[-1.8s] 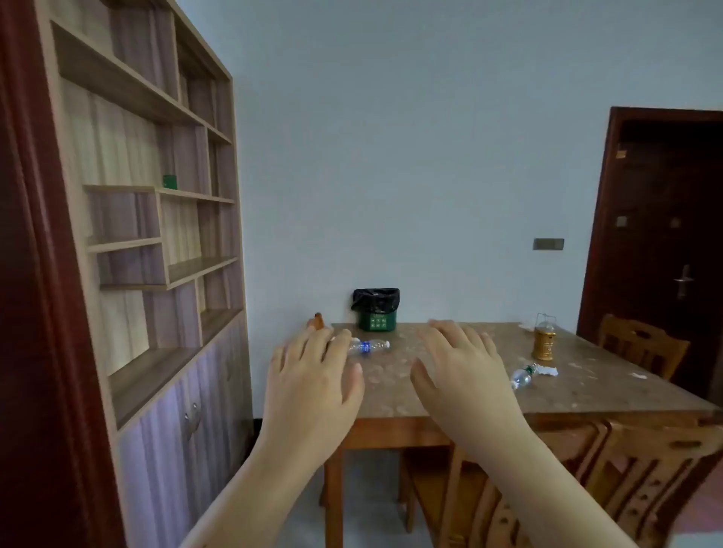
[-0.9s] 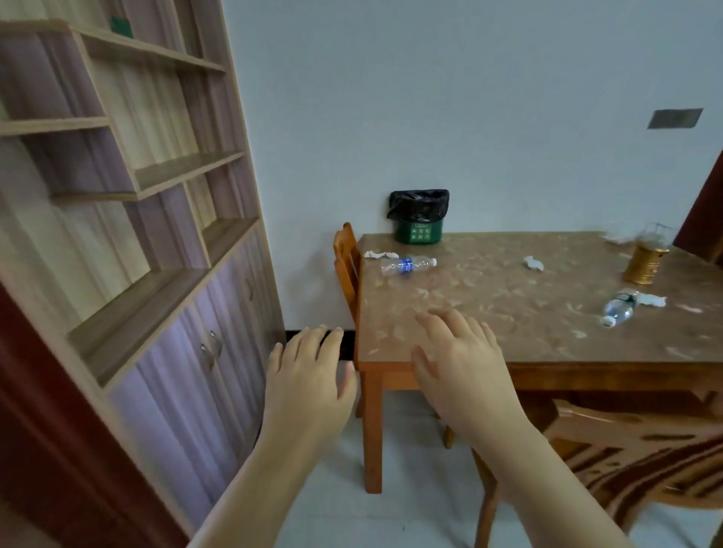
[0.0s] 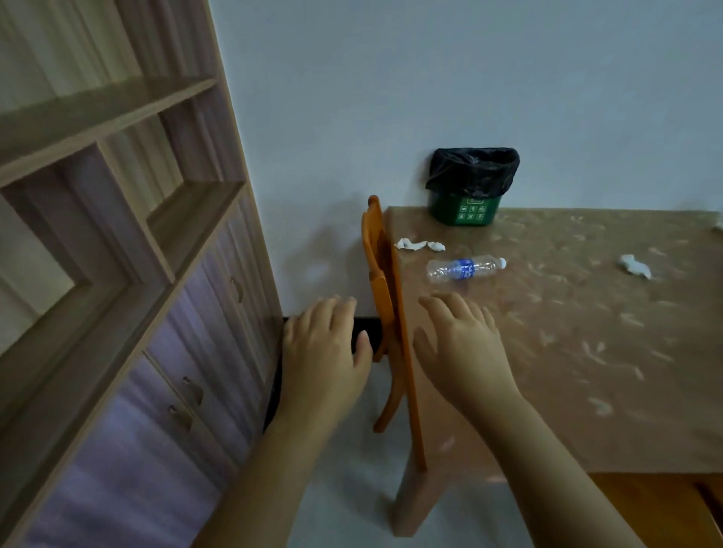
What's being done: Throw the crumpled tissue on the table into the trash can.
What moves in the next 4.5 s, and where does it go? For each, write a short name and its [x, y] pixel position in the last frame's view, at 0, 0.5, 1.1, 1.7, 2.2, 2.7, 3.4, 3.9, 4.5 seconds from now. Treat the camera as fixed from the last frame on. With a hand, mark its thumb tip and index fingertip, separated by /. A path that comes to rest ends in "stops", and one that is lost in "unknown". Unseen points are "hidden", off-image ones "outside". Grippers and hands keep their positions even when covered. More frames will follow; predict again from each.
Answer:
long crumpled white tissue: [410, 244] [410, 244] [410, 244] [410, 244] [427, 241] [420, 252] [421, 224] [443, 167] [464, 120]
small crumpled white tissue: [436, 246] [436, 246] [436, 246] [436, 246] [439, 245] [434, 259] [445, 245] [468, 186] [485, 147]
left hand: [361, 333]/[348, 305] [360, 261]/[355, 246] [383, 208]/[384, 197] [404, 215]/[411, 208] [430, 233]/[433, 231] [424, 245]/[426, 243] [429, 211]/[430, 210] [449, 159]/[449, 156] [470, 117]/[469, 116]
right hand: [422, 333]/[425, 304] [391, 257]/[399, 237] [413, 222]/[420, 209] [426, 226]/[431, 218] [435, 233]/[440, 241] [432, 251]/[439, 248] [442, 233]/[447, 233] [462, 176]/[467, 173] [479, 138]/[483, 133]

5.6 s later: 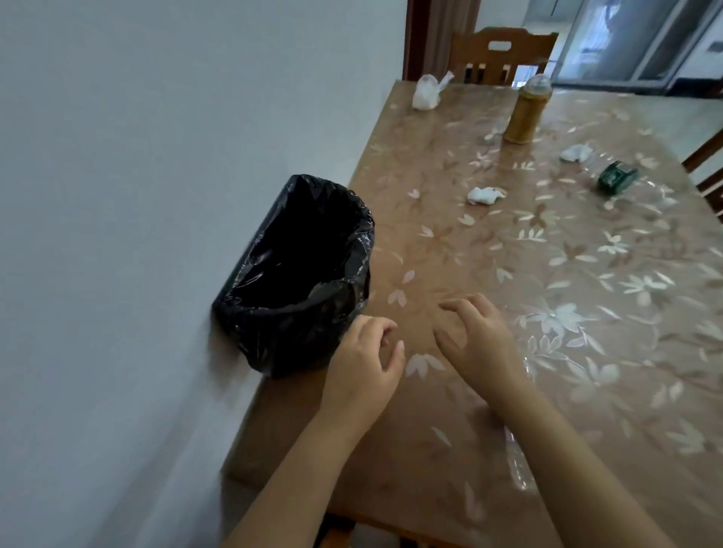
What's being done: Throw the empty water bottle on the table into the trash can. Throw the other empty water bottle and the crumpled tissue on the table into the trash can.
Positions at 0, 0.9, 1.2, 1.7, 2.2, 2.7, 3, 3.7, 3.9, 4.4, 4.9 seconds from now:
clear water bottle with blue label: [519, 452] [536, 405] [522, 395] [416, 331] [374, 325] [313, 266] [311, 261] [284, 281] [284, 281] [284, 281] hidden
left hand: [400, 339]/[396, 325] [574, 463]/[503, 421] [545, 459]/[498, 420] [441, 405]/[381, 359] [391, 372]/[323, 321] [335, 306]/[271, 281] [326, 280]/[268, 246] [439, 394]/[410, 363] [503, 434]/[477, 393] outside outside
right hand: [436, 331]/[441, 306] [578, 460]/[583, 427] [553, 467]/[559, 430] [434, 432]/[436, 383] [414, 431]/[415, 395] [415, 431]/[415, 393] [416, 435]/[416, 396] [469, 422]/[468, 383] [522, 438]/[528, 395] outside outside

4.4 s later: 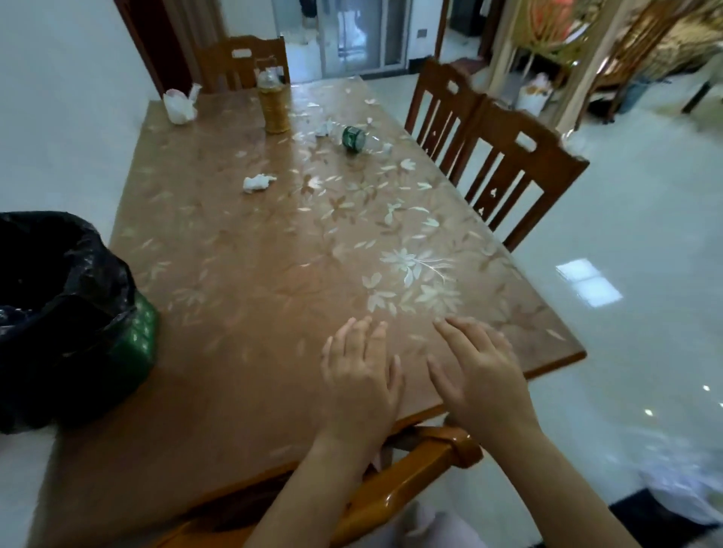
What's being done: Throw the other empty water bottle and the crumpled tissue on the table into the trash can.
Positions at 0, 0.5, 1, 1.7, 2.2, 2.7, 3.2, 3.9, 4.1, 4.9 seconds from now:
left hand: [394, 356]/[382, 328] [637, 315]/[613, 294] outside/[713, 232] [649, 137]/[632, 128] [650, 86]/[632, 80] [561, 60]/[545, 58] [484, 52]/[470, 49] [440, 56]/[430, 51] [422, 68]/[413, 62] [377, 111]/[368, 115]
right hand: [429, 354]/[435, 320] [683, 311]/[677, 292] outside [677, 129]/[665, 127] [670, 75]/[653, 74] [576, 53]/[566, 46] [494, 38]/[486, 28] [435, 35]/[422, 29] [419, 43]/[407, 40] [358, 103]/[346, 102]

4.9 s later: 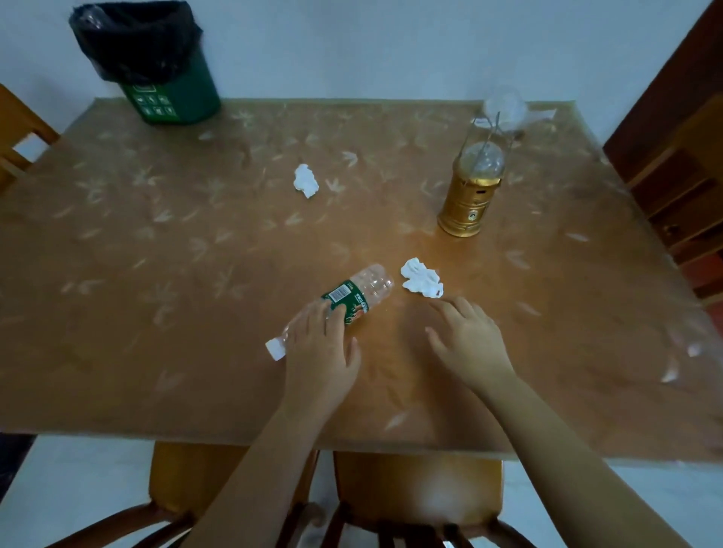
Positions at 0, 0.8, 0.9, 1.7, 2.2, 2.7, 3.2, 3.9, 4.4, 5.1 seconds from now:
clear water bottle with green label: [342, 304] [344, 304] [344, 305] [341, 311] [146, 420] outside outside outside outside outside
wide crumpled white tissue: [421, 278] [418, 276] [418, 280] [413, 318] [284, 396] outside outside outside outside outside
left hand: [349, 341]/[335, 313] [337, 329]/[324, 301] [336, 330]/[324, 300] [348, 356]/[310, 309] [176, 488]/[80, 443] outside outside outside outside outside
right hand: [429, 330]/[434, 301] [414, 302]/[421, 286] [416, 304]/[422, 290] [426, 337]/[424, 329] [308, 424]/[290, 412] outside outside outside outside outside

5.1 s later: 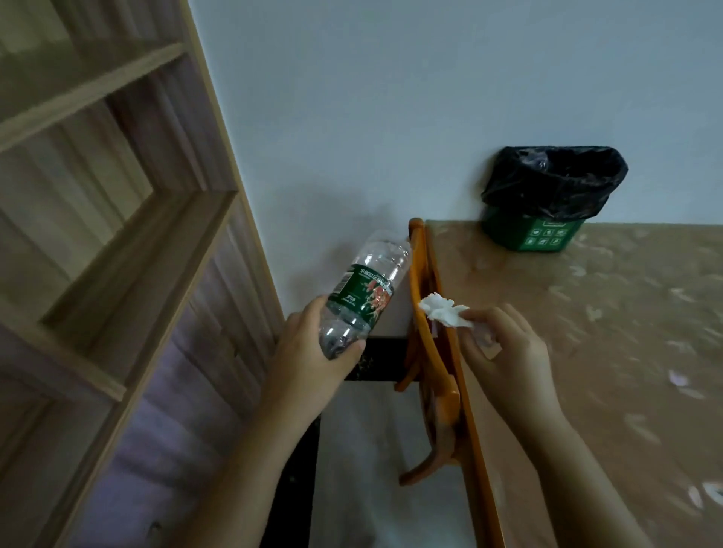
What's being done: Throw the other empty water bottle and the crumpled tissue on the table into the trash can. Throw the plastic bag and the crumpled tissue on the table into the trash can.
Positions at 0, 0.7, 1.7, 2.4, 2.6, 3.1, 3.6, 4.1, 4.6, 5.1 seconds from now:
clear water bottle with green label: [363, 295] [394, 179] [526, 106] [571, 134] [573, 147] [549, 123] [549, 123] hidden hidden hidden
wide crumpled white tissue: [445, 311] [436, 198] [567, 147] hidden hidden hidden hidden hidden hidden hidden
left hand: [364, 343]/[340, 296] [384, 204]/[378, 174] [498, 130]/[508, 101] [551, 145]/[560, 129] [560, 152]/[569, 137] [564, 148]/[575, 142] [530, 206]/[546, 214] [501, 310]/[535, 330] outside unknown
right hand: [461, 332]/[461, 319] [444, 212]/[444, 202] [573, 152]/[576, 151] [572, 183]/[585, 182] [567, 188]/[580, 187] [558, 188]/[574, 183] [532, 229]/[552, 231] [501, 339]/[527, 364] outside unknown

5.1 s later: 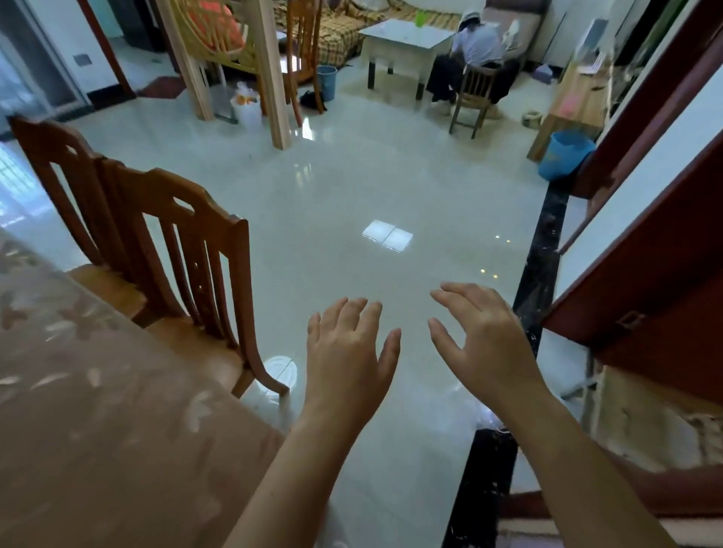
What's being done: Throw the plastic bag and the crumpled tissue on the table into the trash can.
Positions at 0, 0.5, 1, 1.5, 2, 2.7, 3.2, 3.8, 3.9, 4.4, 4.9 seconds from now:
left hand: [390, 330]/[373, 310] [443, 187]/[424, 186] [353, 133]/[339, 135] [226, 80]/[213, 85] [135, 52]/[121, 54] outside outside outside outside outside outside
right hand: [435, 315]/[434, 294] [466, 179]/[459, 174] [372, 129]/[368, 121] [244, 79]/[240, 74] [148, 47]/[140, 45] outside outside outside outside outside outside

